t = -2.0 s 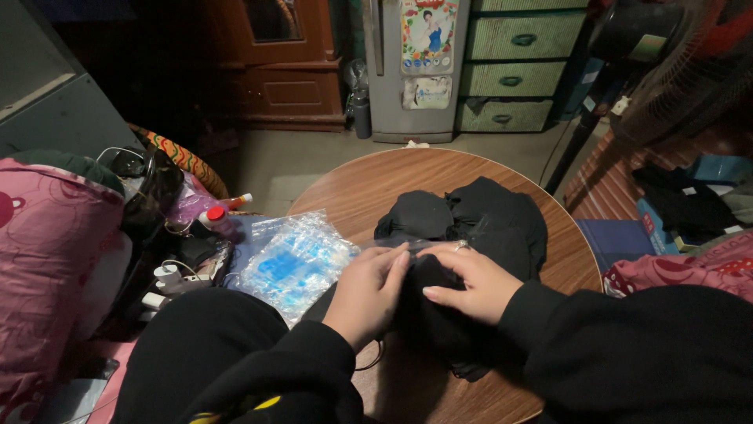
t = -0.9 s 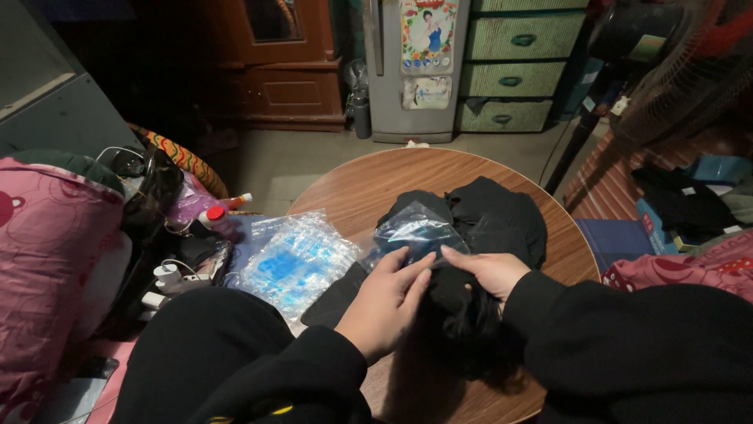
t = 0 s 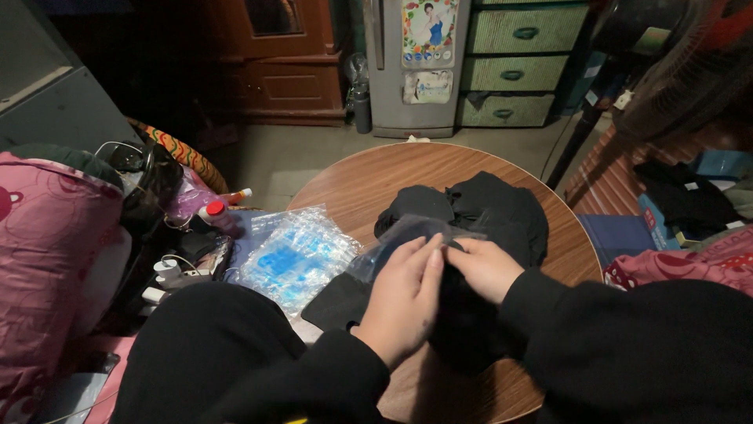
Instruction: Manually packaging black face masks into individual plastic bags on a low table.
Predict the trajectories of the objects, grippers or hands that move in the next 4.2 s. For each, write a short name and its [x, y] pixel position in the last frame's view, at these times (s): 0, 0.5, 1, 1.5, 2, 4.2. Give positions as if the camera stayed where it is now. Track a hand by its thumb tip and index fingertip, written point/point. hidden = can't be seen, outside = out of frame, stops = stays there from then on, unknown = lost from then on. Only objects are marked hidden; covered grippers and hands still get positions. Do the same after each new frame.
clear plastic bag: [412, 238] [428, 250] [455, 265] [451, 276] [405, 222] hidden
bundle of black face masks: [449, 283] [420, 259] [437, 272] [436, 283] [398, 230] hidden
left hand: [438, 260]/[441, 240] [512, 316]/[510, 263] [386, 243]/[384, 248] [412, 246]/[405, 256] [362, 227]/[369, 225] [358, 223]/[385, 230]
right hand: [449, 250]/[439, 254] [458, 243]/[453, 244] [441, 247]/[449, 238] [443, 251]/[457, 264] [499, 190]/[455, 227] outside

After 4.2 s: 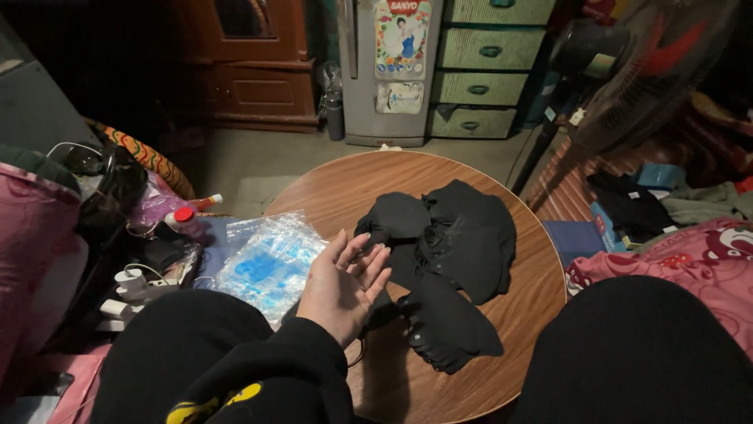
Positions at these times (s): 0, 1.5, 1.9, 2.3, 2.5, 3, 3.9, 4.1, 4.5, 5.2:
black face mask: [476, 253] [476, 253] [476, 253] [476, 253] [476, 253] [450, 247] [453, 230] [451, 229] [443, 248] [407, 299]
left hand: [338, 229]/[364, 235] [335, 238]/[358, 242] [329, 243]/[349, 245] [335, 251]/[350, 256] [340, 253]/[351, 262] [340, 257]/[353, 266] [343, 260]/[357, 267] [343, 262]/[357, 268] [350, 264]/[367, 269] [396, 280]/[411, 285]

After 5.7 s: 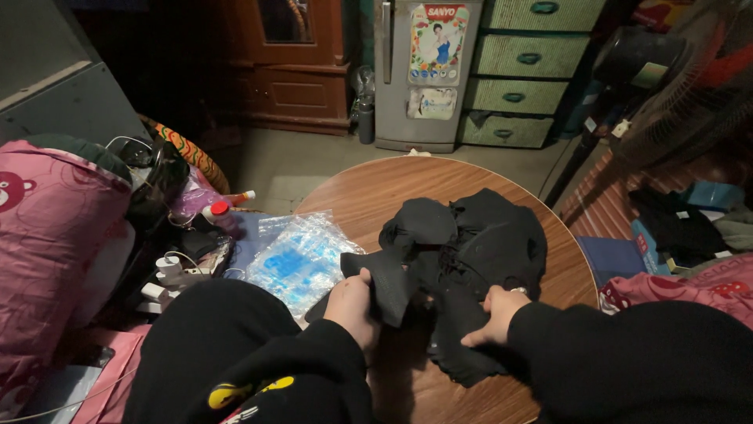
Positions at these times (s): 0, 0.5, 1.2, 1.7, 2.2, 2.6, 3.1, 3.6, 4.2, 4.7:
black face mask: [386, 283] [395, 286] [390, 283] [395, 287] [426, 307] [441, 320] [446, 320] [379, 269] [388, 279] [378, 279]
black face mask: [468, 320] [467, 317] [449, 276] [461, 260] [454, 316] [453, 324] [455, 322] hidden hidden hidden
black face mask: hidden hidden [475, 342] [475, 342] hidden hidden hidden [459, 326] [462, 320] [441, 286]
left hand: [360, 272]/[379, 274] [368, 273]/[382, 276] [381, 254]/[372, 272] [378, 270]/[382, 273] [419, 266]/[444, 288] [446, 289]/[451, 306] [441, 299]/[448, 301] [362, 252]/[363, 259] [381, 256]/[378, 267] [365, 261]/[366, 267]
right hand: [468, 344]/[491, 314] [469, 341]/[488, 304] [465, 286]/[471, 257] [487, 237]/[481, 221] [448, 272]/[447, 261] [445, 273]/[448, 265] [441, 273]/[447, 269] [464, 338]/[484, 317] [468, 347]/[491, 337] [451, 282]/[461, 271]

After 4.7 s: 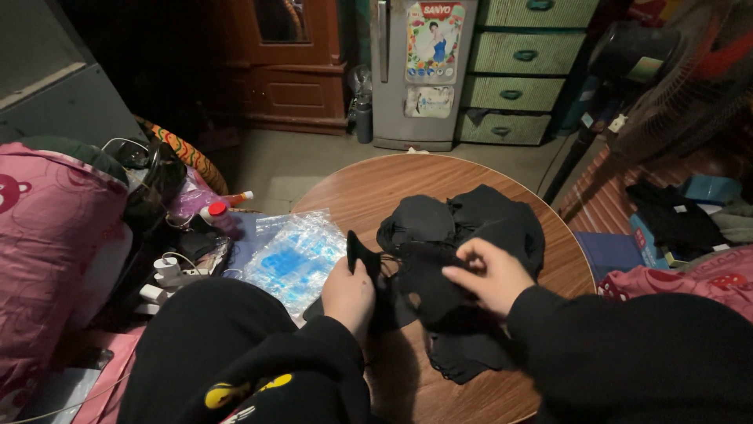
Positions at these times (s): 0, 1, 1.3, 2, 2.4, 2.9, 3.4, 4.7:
black face mask: [374, 277] [406, 286] [408, 300] [440, 304] [441, 296] [412, 275] [411, 275] [413, 285]
black face mask: [438, 283] [457, 260] [439, 294] [447, 308] [446, 298] hidden hidden hidden
black face mask: hidden hidden hidden hidden hidden [489, 253] [484, 253] [461, 273]
left hand: [362, 259]/[363, 264] [403, 264]/[406, 277] [418, 254]/[427, 271] [431, 277]/[440, 283] [418, 268]/[435, 282] [398, 251]/[399, 262] [405, 251]/[399, 262] [391, 263]/[413, 276]
right hand: [447, 279]/[457, 268] [472, 238]/[486, 229] [450, 264]/[457, 253] [444, 276]/[451, 271] [456, 253]/[466, 258] [483, 260]/[499, 256] [484, 264]/[504, 255] [466, 267]/[476, 246]

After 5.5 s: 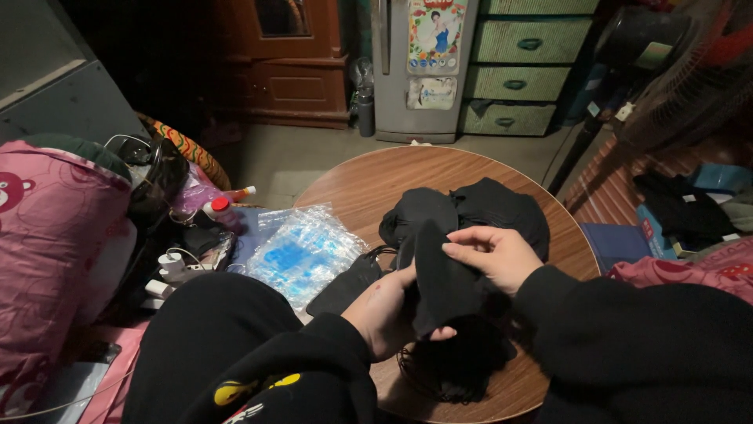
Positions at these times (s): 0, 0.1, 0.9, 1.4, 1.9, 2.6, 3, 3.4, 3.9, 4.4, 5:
black face mask: [412, 283] [424, 289] [437, 282] [398, 257] [395, 262] [398, 264] [395, 262] [397, 261] [417, 273] [450, 293] [451, 291]
black face mask: hidden hidden hidden [471, 262] [473, 264] [469, 264] [464, 258] [487, 218] [452, 287] [455, 296] [456, 295]
left hand: [421, 254]/[450, 277] [406, 241]/[447, 265] [429, 262]/[443, 272] [398, 247]/[397, 255] [394, 250]/[387, 254] [396, 256]/[389, 260] [393, 252]/[387, 258] [403, 251]/[395, 258] [434, 270]/[449, 290] [440, 265]/[458, 288] [440, 271]/[457, 276]
right hand: [451, 253]/[447, 244] [449, 255]/[447, 246] [444, 261]/[435, 241] [469, 275]/[484, 257] [483, 301]/[501, 271] [481, 293]/[494, 268] [475, 270]/[490, 253] [508, 198]/[514, 194] [449, 259]/[448, 235] [445, 262]/[447, 238] [442, 262]/[446, 239]

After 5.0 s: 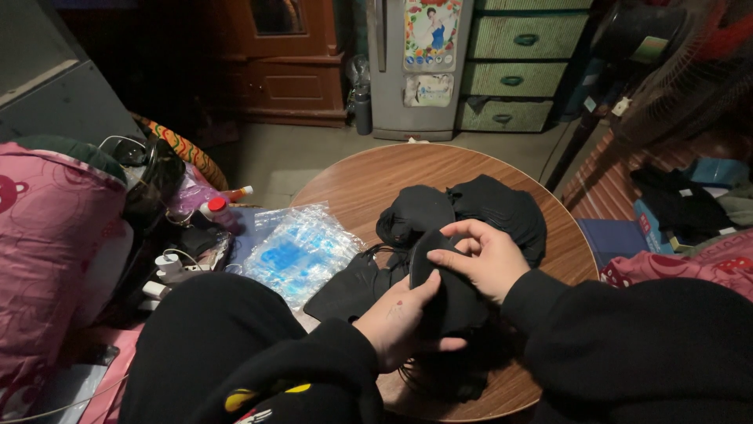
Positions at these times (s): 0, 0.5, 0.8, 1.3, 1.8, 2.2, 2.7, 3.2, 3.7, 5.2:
black face mask: [447, 289] [448, 289] [445, 287] [415, 264] [419, 265] [409, 261] [400, 259] [405, 264] [431, 289] [400, 259]
black face mask: hidden hidden hidden [479, 257] [478, 256] [467, 263] [471, 215] [448, 263] [448, 281] hidden
black face mask: hidden hidden hidden hidden hidden hidden [478, 277] hidden hidden [471, 262]
left hand: [436, 269]/[453, 273] [439, 274]/[450, 277] [434, 268]/[446, 276] [400, 253]/[418, 262] [405, 255]/[419, 263] [404, 246]/[402, 260] [394, 242]/[393, 256] [408, 251]/[435, 264] [399, 234]/[452, 267] [401, 246]/[398, 261]
right hand: [437, 259]/[441, 236] [439, 257]/[444, 235] [444, 250]/[445, 243] [478, 281]/[497, 262] [481, 295]/[500, 275] [469, 303]/[482, 279] [487, 208]/[500, 203] [458, 234]/[456, 213] [444, 252]/[448, 241] [467, 271]/[484, 251]

